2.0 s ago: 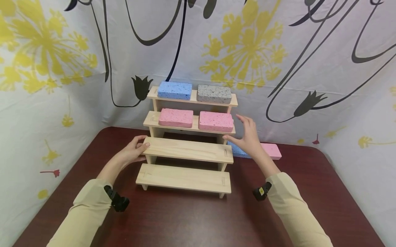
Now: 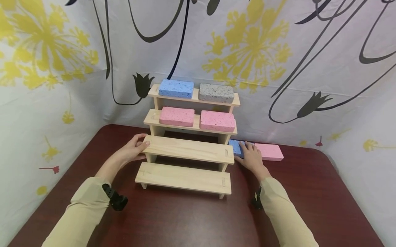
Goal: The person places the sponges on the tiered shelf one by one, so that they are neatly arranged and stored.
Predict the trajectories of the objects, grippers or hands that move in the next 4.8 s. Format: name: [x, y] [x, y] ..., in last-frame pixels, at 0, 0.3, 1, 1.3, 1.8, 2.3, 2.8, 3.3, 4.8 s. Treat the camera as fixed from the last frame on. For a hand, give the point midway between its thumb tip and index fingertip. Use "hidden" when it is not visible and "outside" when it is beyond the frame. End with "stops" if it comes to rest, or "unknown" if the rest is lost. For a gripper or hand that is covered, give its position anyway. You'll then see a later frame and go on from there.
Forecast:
blue sponge: [239, 148] [239, 149] [240, 152] [241, 157] [243, 161] [250, 164] [252, 160] [245, 157] [179, 143]
right hand: [241, 149] [241, 149] [242, 153] [243, 155] [244, 158] [253, 160] [255, 158] [246, 156] [183, 145]

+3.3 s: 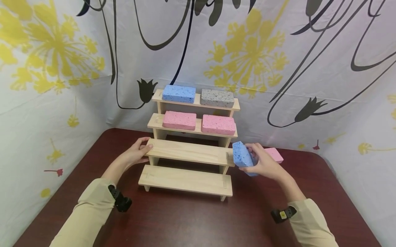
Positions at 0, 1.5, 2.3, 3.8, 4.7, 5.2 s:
blue sponge: [245, 158] [182, 145] [172, 147] stops
right hand: [246, 158] [186, 147] [176, 148] [202, 150] [251, 149] [267, 154]

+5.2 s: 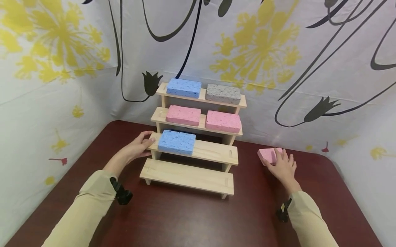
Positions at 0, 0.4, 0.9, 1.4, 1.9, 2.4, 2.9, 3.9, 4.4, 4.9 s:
light pink sponge: [272, 156] [271, 156] [267, 160] [271, 159] [270, 160] [265, 157] [259, 153] [239, 154] [225, 151] [219, 150]
right hand: [273, 154] [273, 161] [274, 164] [278, 161] [276, 162] [270, 158] [263, 155] [244, 157] [229, 153] [222, 152]

